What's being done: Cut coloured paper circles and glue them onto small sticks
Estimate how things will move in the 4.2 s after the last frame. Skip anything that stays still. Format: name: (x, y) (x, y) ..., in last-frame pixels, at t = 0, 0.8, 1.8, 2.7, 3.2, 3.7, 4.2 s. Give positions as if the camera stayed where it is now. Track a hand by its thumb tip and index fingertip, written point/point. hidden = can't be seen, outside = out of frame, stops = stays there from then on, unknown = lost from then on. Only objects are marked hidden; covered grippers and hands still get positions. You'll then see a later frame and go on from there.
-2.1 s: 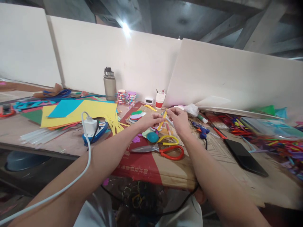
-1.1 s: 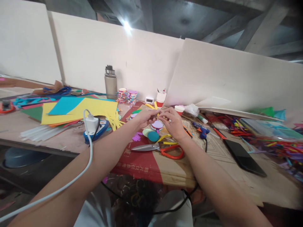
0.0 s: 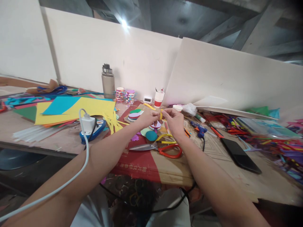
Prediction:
yellow paper strip: (161, 115) (162, 117) (165, 118) (161, 112) (160, 112) (160, 111) (159, 109)
left hand: (163, 117)/(160, 124) (163, 118)/(161, 125) (169, 118)/(165, 124) (161, 111)/(158, 113) (162, 109)/(159, 110) (159, 109)/(159, 110) (158, 108)/(159, 108)
right hand: (162, 111)/(162, 113) (163, 111)/(166, 110) (165, 111)/(168, 109) (164, 114)/(166, 111) stops

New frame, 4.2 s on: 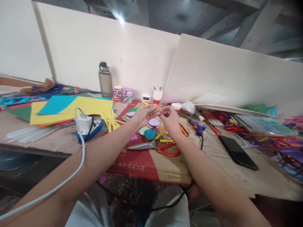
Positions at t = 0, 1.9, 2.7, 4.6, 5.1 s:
yellow paper strip: (157, 108) (148, 109) (146, 109) hidden (143, 111)
scissors with red and yellow handles: (157, 146) (156, 145) (164, 114) (163, 122) (163, 122)
left hand: (156, 107)/(157, 107) (150, 107)/(147, 107) (148, 107)/(148, 107) unknown
right hand: (159, 114)/(163, 110) (168, 150)/(154, 142) (163, 120)/(159, 111) (161, 126)/(158, 126) (161, 124)/(159, 125)

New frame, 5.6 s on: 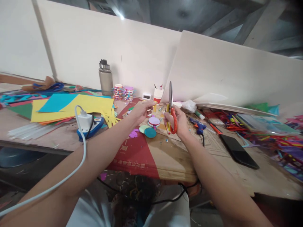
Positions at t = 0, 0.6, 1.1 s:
yellow paper strip: (155, 107) (162, 109) (163, 110)
left hand: (158, 104)/(156, 104) (164, 108)/(162, 109) (165, 111)/(161, 111)

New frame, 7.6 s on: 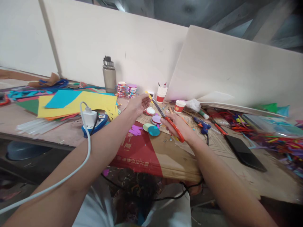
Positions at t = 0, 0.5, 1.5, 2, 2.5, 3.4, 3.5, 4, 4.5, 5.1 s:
yellow paper strip: (149, 95) (149, 96) (149, 95) (147, 93) (153, 97) (167, 111) (167, 112) hidden hidden hidden
scissors with red and yellow handles: (166, 118) (166, 118) (166, 118) (168, 128) (163, 143) stops
left hand: (149, 95)/(147, 96) (150, 95)/(147, 96) (150, 95)/(148, 96) (146, 92)/(144, 93) (154, 98)/(152, 99) (171, 114)/(166, 116) (171, 115)/(167, 117) (160, 114)/(159, 113) (158, 120)/(154, 119) (156, 121)/(154, 120)

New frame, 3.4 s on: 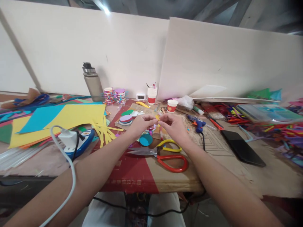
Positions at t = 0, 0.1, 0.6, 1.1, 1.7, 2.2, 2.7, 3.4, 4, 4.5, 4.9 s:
yellow paper strip: (158, 118) (158, 118) hidden hidden hidden hidden hidden (167, 130) stops
round purple and blue paper craft piece: (151, 127) (151, 127) (151, 127) (150, 125) (151, 126) (154, 122) (155, 118) (152, 115) (149, 113) stops
blue hot glue gun: (198, 124) (198, 124) (198, 124) (198, 124) (198, 124) (198, 124) (198, 124) (195, 121) (203, 116) (181, 101) (177, 110)
left hand: (161, 121)/(157, 123) (162, 122)/(158, 124) (151, 120)/(150, 120) (151, 126)/(146, 126) (149, 127)/(147, 126) (155, 122)/(152, 118) (158, 120)/(156, 117) (151, 117)/(154, 115) (149, 116)/(151, 112) (144, 117)/(148, 113) (145, 117)/(148, 114)
right hand: (158, 122)/(158, 121) (158, 122)/(159, 122) (171, 124)/(167, 125) (166, 130)/(168, 130) (160, 127)/(161, 129) (158, 126)/(158, 121) (158, 123)/(159, 117) (192, 123)/(195, 119) (197, 120)/(199, 120) (176, 111)/(178, 110) (174, 119)/(172, 114)

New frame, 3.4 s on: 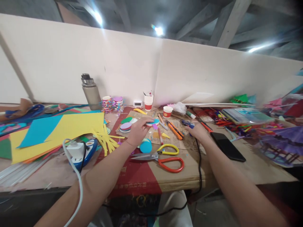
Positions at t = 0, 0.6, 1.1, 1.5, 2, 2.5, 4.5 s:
round purple and blue paper craft piece: (152, 123) (149, 121) (148, 120) (148, 120) (148, 120) (148, 120) (146, 121)
blue hot glue gun: (189, 125) (195, 120) (177, 110) (174, 118) (173, 118) (173, 119) hidden
left hand: (152, 124)/(154, 123) (149, 123)/(151, 120) (145, 125)/(148, 121) (145, 124)/(148, 122) (145, 124)/(149, 122) (145, 124)/(149, 123) (148, 124)/(149, 120)
right hand: (187, 127)/(190, 124) (191, 125)/(193, 124) (173, 119)/(174, 117) (172, 125)/(170, 120) stops

